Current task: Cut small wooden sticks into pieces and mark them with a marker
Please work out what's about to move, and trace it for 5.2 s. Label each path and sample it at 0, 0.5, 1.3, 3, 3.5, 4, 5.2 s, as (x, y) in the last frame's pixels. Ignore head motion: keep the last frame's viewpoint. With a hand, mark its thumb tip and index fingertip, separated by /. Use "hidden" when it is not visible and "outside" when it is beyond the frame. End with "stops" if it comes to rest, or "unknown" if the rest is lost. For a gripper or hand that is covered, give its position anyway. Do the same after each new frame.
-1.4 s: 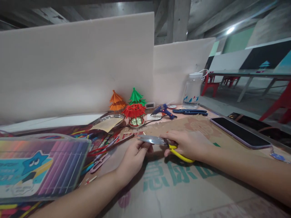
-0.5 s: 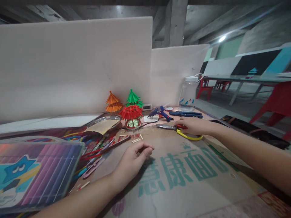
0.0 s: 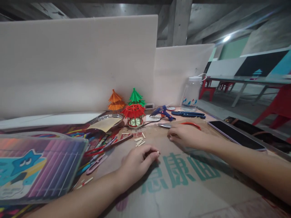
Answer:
scissors with red and yellow handles: (176, 127) (176, 127) (176, 127) (176, 127) hidden hidden (166, 144)
short wooden stick: (159, 153) (161, 156) (162, 156) (151, 141) (150, 139) (147, 138) hidden
left hand: (158, 152)/(159, 156) (160, 159)/(160, 162) (161, 158)/(161, 163) (153, 143)/(153, 147) (151, 141)/(151, 141) (147, 139)/(149, 142) (147, 145)/(150, 148)

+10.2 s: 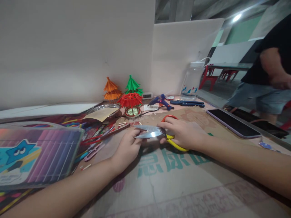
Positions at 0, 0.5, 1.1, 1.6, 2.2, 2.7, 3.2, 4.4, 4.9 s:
scissors with red and yellow handles: (164, 133) (164, 133) (163, 133) (164, 133) (163, 133) (163, 132) (163, 132) (171, 113) (170, 116)
left hand: (141, 138)/(148, 137) (141, 138)/(147, 138) (143, 138)/(148, 138) (143, 136)/(148, 139) (143, 138)/(148, 139) (143, 137)/(148, 138) (143, 135)/(147, 139) (147, 133)/(150, 131) (134, 125)/(137, 126)
right hand: (161, 139)/(157, 127) (161, 139)/(157, 127) (163, 138)/(158, 128) (163, 137)/(158, 129) (162, 138)/(157, 127) (162, 139)/(158, 127) (163, 138)/(158, 128) (172, 118)/(169, 113) unknown

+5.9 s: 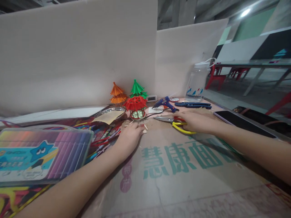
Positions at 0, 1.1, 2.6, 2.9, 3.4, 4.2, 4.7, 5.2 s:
scissors with red and yellow handles: (173, 121) (168, 131) (167, 135) (175, 116) (174, 119) (169, 133) (168, 135) (169, 136)
left hand: (143, 132)/(143, 133) (147, 132)/(152, 131) (143, 138)/(148, 141) (148, 131)/(150, 129) (151, 132)/(149, 131) (149, 135)/(151, 133) (150, 141)/(153, 136) (150, 137)/(152, 138)
right hand: (177, 125)/(172, 118) (165, 137)/(164, 128) (166, 142)/(162, 135) (169, 123)/(172, 117) (173, 127)/(172, 118) (165, 144)/(163, 131) (165, 145)/(163, 132) (167, 146)/(164, 134)

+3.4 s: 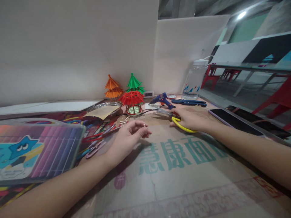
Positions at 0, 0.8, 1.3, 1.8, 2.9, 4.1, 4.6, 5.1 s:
scissors with red and yellow handles: (171, 116) (166, 129) (165, 130) (166, 132) (166, 128) (166, 132) (166, 131) (167, 119)
left hand: (149, 128)/(146, 127) (146, 131)/(148, 129) (146, 137)/(150, 131) (147, 133)/(149, 134) (145, 126)/(147, 132) (143, 134)/(149, 133) (145, 133)/(149, 135) (124, 118)/(127, 120)
right hand: (169, 124)/(169, 114) (162, 140)/(160, 127) (162, 141)/(160, 128) (163, 142)/(161, 130) (163, 136)/(161, 125) (163, 140)/(160, 128) (164, 139)/(161, 129) (166, 125)/(165, 118)

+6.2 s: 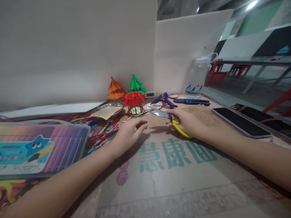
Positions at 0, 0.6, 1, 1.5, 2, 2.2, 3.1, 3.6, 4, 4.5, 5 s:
scissors with red and yellow handles: (171, 117) (166, 129) (167, 129) (168, 125) (169, 122) (167, 127) (167, 128) (167, 128) (167, 128) (167, 126) (169, 122)
left hand: (146, 125)/(148, 125) (146, 131)/(149, 131) (145, 132)/(148, 131) (147, 127)/(149, 129) (148, 126)/(147, 125) (146, 126)/(148, 126) (146, 129)/(149, 129) (147, 126)/(149, 128) (146, 129)/(148, 129) (147, 126)/(149, 128) (150, 128)/(147, 131)
right hand: (166, 125)/(164, 115) (163, 136)/(162, 126) (164, 135)/(161, 125) (163, 133)/(162, 122) (162, 131)/(162, 120) (163, 135)/(161, 124) (165, 134)/(160, 125) (166, 135)/(161, 126) (165, 135)/(161, 124) (165, 133)/(161, 123) (164, 129)/(162, 118)

